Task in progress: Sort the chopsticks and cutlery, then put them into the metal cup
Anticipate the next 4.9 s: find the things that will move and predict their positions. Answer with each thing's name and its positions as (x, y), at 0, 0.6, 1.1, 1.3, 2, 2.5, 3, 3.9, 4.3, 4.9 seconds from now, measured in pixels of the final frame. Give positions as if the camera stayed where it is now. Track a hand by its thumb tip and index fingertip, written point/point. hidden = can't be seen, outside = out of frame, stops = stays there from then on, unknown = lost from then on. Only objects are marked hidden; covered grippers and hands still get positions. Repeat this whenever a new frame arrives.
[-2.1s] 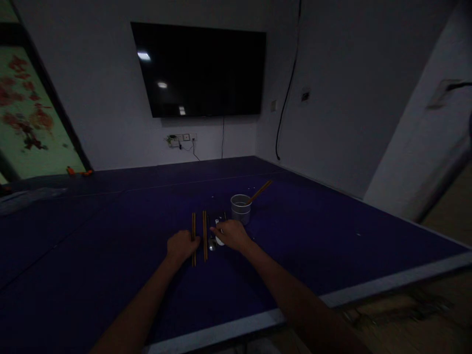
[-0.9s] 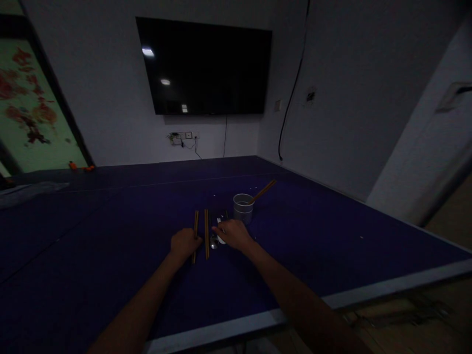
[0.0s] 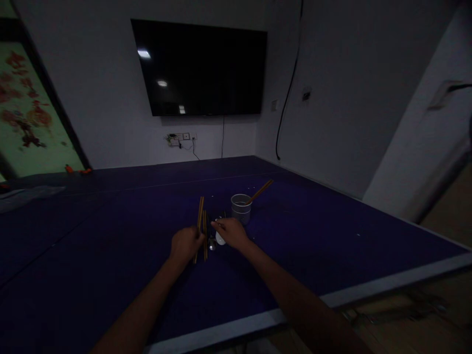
pair of wooden chopsticks: (199, 227) (231, 211) (261, 203) (265, 202) (261, 196) (264, 194) (263, 192) (256, 193) stops
pair of wooden chopsticks: (260, 193) (260, 193) (260, 193) (260, 193) (260, 193) (260, 193) (260, 193) (260, 193) (260, 193) (250, 190)
left hand: (201, 234)/(196, 239) (211, 236)/(207, 238) (202, 228)/(197, 234) (201, 228)/(197, 234) (202, 228)/(198, 236) stops
right hand: (211, 223)/(216, 232) (228, 209)/(222, 217) (253, 199)/(248, 198) (258, 197)/(254, 196) (256, 195)/(254, 201) (257, 194)/(253, 199) (258, 191)/(252, 197) (250, 194)/(251, 196) (253, 195)/(253, 196) (255, 195)/(249, 204)

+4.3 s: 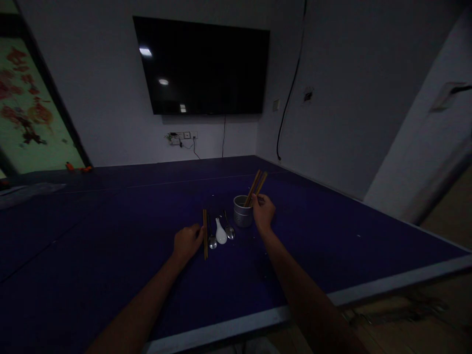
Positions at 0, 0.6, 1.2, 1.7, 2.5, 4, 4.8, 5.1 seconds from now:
pair of wooden chopsticks: (257, 191) (254, 191) (251, 191) stops
right hand: (254, 195)/(254, 196) (256, 195)/(250, 204) (254, 199)/(248, 197) (252, 198)/(246, 196) (260, 195)/(254, 193) (211, 228)/(215, 232) stops

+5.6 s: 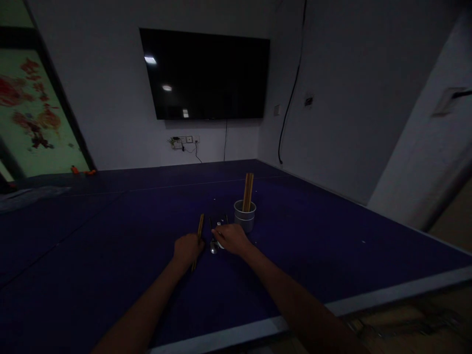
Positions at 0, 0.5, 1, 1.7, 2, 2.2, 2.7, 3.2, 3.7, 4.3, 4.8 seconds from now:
pair of wooden chopsticks: (198, 239) (202, 217) (217, 222) (214, 225) (217, 224) (220, 222) (216, 230) (217, 224) (284, 197) (258, 193) (254, 194)
left hand: (201, 241)/(196, 244) (202, 229)/(198, 233) (211, 240)/(208, 243) (211, 243)/(210, 244) (212, 243)/(210, 245) (214, 243)/(210, 246) (214, 244)/(209, 247) (213, 244)/(210, 245) (214, 240)/(208, 247) stops
right hand: (212, 233)/(217, 236) (212, 229)/(214, 233) (211, 228)/(212, 236) (207, 234)/(211, 241) (212, 231)/(212, 241) (215, 227)/(209, 234) (212, 229)/(206, 231) (212, 228)/(208, 234) (273, 198)/(265, 197) (256, 196)/(254, 202) (253, 199)/(249, 204)

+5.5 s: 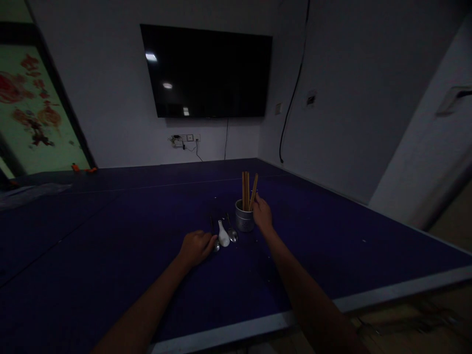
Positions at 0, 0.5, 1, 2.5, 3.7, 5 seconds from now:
right hand: (254, 202)/(251, 194) (255, 198)/(248, 197) (258, 194)/(250, 192) (253, 197)/(245, 197) (243, 202)/(242, 205) (240, 204)/(235, 206)

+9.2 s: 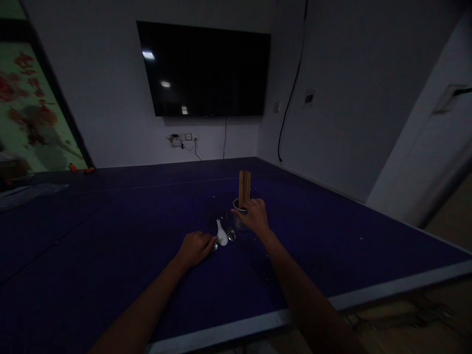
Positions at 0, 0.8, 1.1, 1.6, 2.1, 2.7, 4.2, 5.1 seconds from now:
small metal spoon: (215, 246) (215, 246) (215, 246) (215, 246) (214, 241) (211, 232) (262, 193) (256, 197)
left hand: (216, 239)/(209, 246) (216, 239)/(209, 246) (216, 240)/(209, 245) (220, 251)/(218, 233) (218, 248)/(218, 239) (217, 247)/(217, 241) (214, 240)/(219, 230) (214, 240)/(218, 234)
right hand: (233, 209)/(238, 211) (235, 209)/(238, 211) (235, 209)/(239, 210) (233, 208)/(232, 209) (215, 228)/(220, 231) (216, 228)/(220, 230) (260, 194)/(255, 200) (256, 200)/(252, 200)

